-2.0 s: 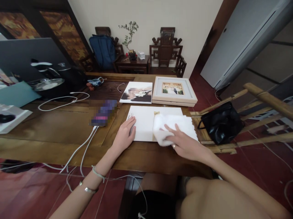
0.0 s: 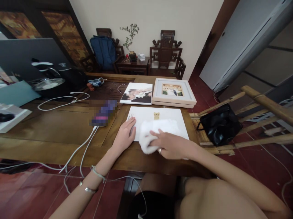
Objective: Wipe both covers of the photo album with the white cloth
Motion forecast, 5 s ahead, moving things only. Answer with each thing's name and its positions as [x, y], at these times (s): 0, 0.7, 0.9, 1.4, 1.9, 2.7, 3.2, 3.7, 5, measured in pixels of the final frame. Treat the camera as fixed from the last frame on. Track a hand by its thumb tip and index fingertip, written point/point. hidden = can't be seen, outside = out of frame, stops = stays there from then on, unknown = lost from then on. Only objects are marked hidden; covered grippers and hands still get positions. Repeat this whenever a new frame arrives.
white cloth: [157, 133] [154, 142] [154, 125] [137, 128] [150, 110] [176, 114] [179, 130] [175, 112] [165, 143]
left hand: [136, 128]/[138, 120] [135, 128]/[138, 120] [136, 128]/[138, 121] [111, 118]/[122, 112] [136, 128]/[138, 120] stops
right hand: [161, 147]/[149, 148] [154, 162]/[146, 163] [156, 135]/[146, 138] [136, 146]/[132, 147] [147, 117]/[141, 119] [178, 123]/[168, 122] [188, 143]/[175, 143] [173, 114]/[165, 113] [170, 160]/[155, 164]

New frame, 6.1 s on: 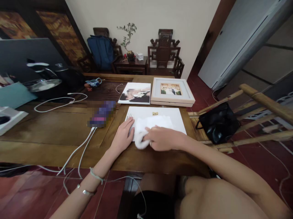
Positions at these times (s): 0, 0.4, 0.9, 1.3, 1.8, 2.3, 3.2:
white cloth: [152, 130] [152, 112] [149, 133] [151, 111] [150, 132] [137, 110] [179, 138]
left hand: [134, 128]/[136, 121] [134, 128]/[136, 120] [133, 130]/[136, 120] [130, 124]/[132, 116] [128, 123]/[132, 117] [134, 127]/[138, 122] [134, 129]/[138, 123]
right hand: [153, 142]/[147, 146] [148, 125]/[140, 121] [154, 147]/[150, 153] [144, 123]/[138, 118] [150, 148]/[148, 151] [133, 115]/[129, 118] [186, 152]/[176, 154]

